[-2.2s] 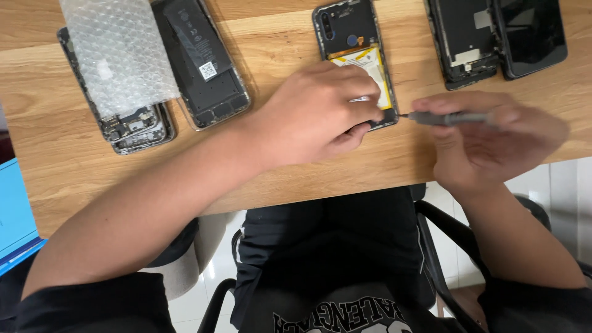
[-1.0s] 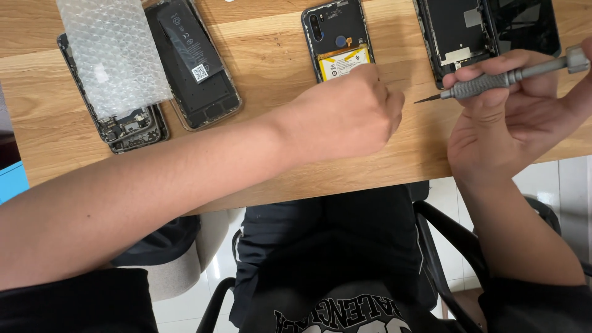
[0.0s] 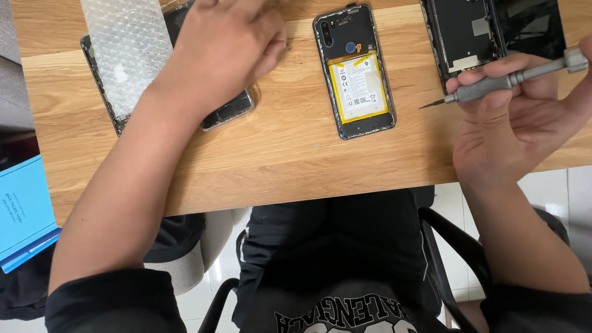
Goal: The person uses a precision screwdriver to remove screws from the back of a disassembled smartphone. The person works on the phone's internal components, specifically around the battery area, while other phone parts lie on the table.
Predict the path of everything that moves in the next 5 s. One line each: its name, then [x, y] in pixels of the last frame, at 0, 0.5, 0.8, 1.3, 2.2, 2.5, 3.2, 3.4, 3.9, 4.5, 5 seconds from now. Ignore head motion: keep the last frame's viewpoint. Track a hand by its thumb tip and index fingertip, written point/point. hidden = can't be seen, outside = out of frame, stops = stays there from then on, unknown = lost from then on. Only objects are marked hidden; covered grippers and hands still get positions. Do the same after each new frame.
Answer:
gray precision screwdriver: [505, 82] [501, 82] [485, 87] [443, 93] [433, 106] [429, 111] [426, 114] [426, 114] [426, 118] [394, 152] [430, 147]
opened black smartphone with yellow-edged battery: [354, 73] [354, 73] [354, 73] [354, 73] [354, 73] [354, 73] [354, 73] [354, 73] [349, 67] [354, 89] [349, 88]
left hand: [274, 35]/[265, 42] [281, 40]/[271, 44] [278, 38]/[271, 34] [342, 124]/[347, 121] [338, 126]/[342, 127] [337, 126]/[342, 126] [336, 123]/[342, 125] [335, 122]/[341, 125] [332, 122]/[341, 126] [327, 159]/[347, 156] [332, 144]/[336, 154]
right hand: [486, 99]/[565, 62] [482, 98]/[558, 57] [474, 97]/[545, 56] [426, 101]/[476, 74] [418, 112]/[458, 92] [416, 115]/[455, 96] [417, 120]/[439, 104] [418, 120]/[445, 100] [417, 121]/[448, 104] [388, 158]/[412, 149] [425, 145]/[458, 131]

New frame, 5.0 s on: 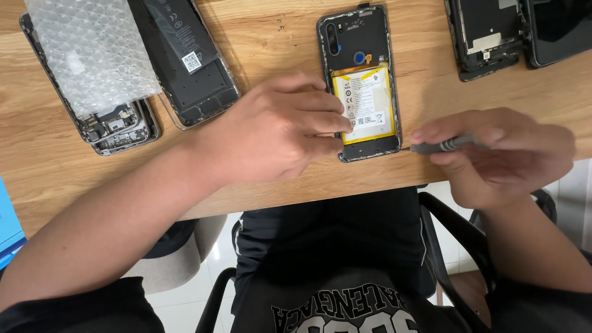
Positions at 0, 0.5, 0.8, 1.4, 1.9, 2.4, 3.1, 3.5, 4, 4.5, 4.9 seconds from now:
gray precision screwdriver: [448, 145] [440, 147] [439, 147] [433, 150] [432, 156] [435, 142] [434, 148] [432, 137] [434, 64] [359, 45] [358, 48]
left hand: [333, 141]/[338, 152] [332, 133]/[332, 149] [335, 133]/[330, 149] [351, 183]/[391, 155] [348, 180]/[390, 153] [351, 174]/[391, 151] [344, 174]/[380, 154] [343, 170]/[380, 156] [343, 158]/[373, 150] stops
right hand: [440, 141]/[485, 129] [432, 146]/[468, 139] [432, 148]/[465, 140] [426, 155]/[465, 145] [422, 183]/[453, 160] [432, 146]/[461, 135] [438, 146]/[463, 145] [401, 150]/[428, 126] [457, 64]/[399, 67] [332, 72]/[376, 16] [337, 75]/[378, 28]

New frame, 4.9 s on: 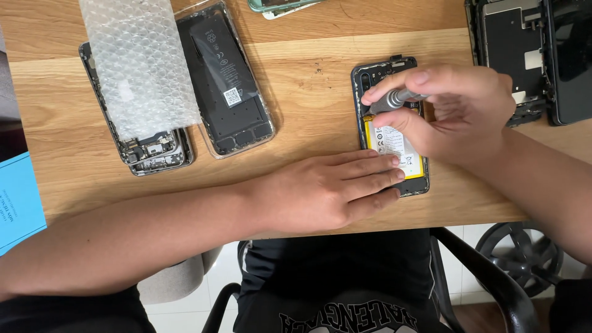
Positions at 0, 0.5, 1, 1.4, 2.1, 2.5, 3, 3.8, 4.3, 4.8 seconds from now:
right hand: [369, 118]/[417, 85] [385, 112]/[426, 79] [396, 95]/[411, 76] [400, 99]/[427, 67] [395, 112]/[416, 90] [373, 138]/[402, 101] [378, 111]/[397, 93] [369, 138]/[389, 105] [381, 108]/[408, 80] [376, 122]/[408, 77]

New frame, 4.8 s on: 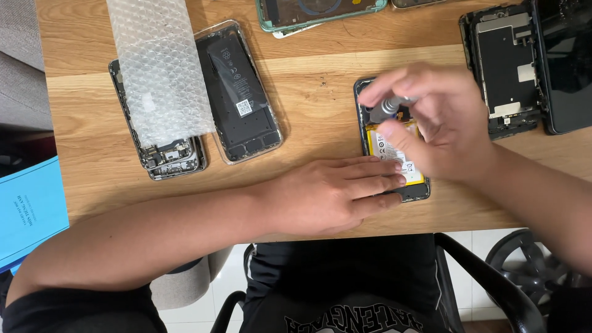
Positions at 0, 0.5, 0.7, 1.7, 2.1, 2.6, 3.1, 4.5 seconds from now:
gray precision screwdriver: [389, 105] [391, 106] [387, 109] [390, 103] [392, 102] [390, 114] [393, 105] [390, 120]
right hand: [377, 131]/[404, 90] [383, 119]/[411, 88] [386, 125]/[402, 95] [372, 130]/[412, 81] [375, 118]/[413, 78] [373, 129]/[409, 100] [382, 118]/[421, 87] [375, 142]/[411, 112]

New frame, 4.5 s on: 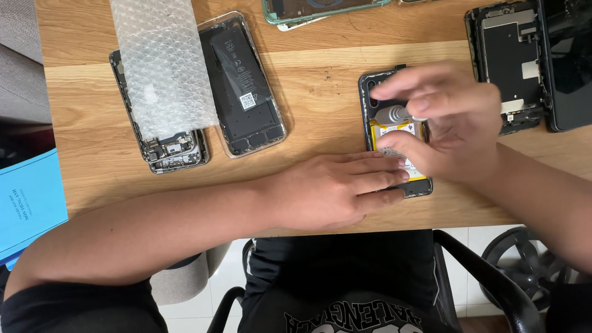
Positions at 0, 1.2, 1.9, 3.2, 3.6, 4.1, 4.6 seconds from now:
gray precision screwdriver: [397, 114] [407, 98] [406, 100] [484, 54] [496, 87] [476, 94] [473, 95]
left hand: [377, 199]/[402, 192] [379, 198]/[404, 192] [379, 198]/[404, 191] [337, 75]/[333, 73] [329, 72]/[333, 69] [334, 77]/[336, 65] [365, 167]/[383, 165]
right hand: [381, 136]/[420, 105] [403, 108]/[443, 76] [401, 110]/[441, 81] [478, 67]/outside [480, 97]/[548, 62] [465, 101]/[521, 79] [461, 102]/[516, 78]

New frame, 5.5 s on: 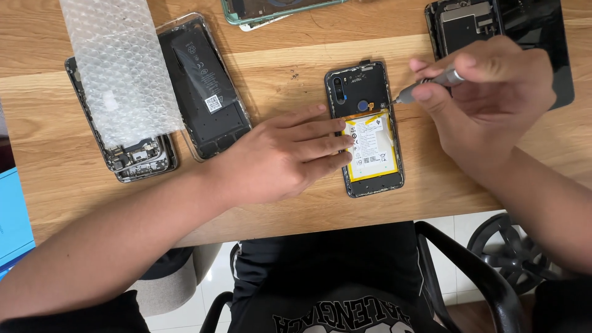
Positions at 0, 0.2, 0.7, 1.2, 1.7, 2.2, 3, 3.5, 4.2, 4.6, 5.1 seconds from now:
gray precision screwdriver: [429, 85] [423, 84] [422, 89] [425, 80] [416, 92] [425, 78] [418, 87] [416, 89] [421, 84] stops
right hand: [417, 88]/[460, 65] [422, 85]/[452, 61] [406, 102]/[455, 69] [408, 93]/[455, 62] [408, 105]/[432, 82] [404, 99]/[464, 62] [417, 93]/[452, 64] [398, 108]/[451, 74] [415, 92]/[453, 62] stops

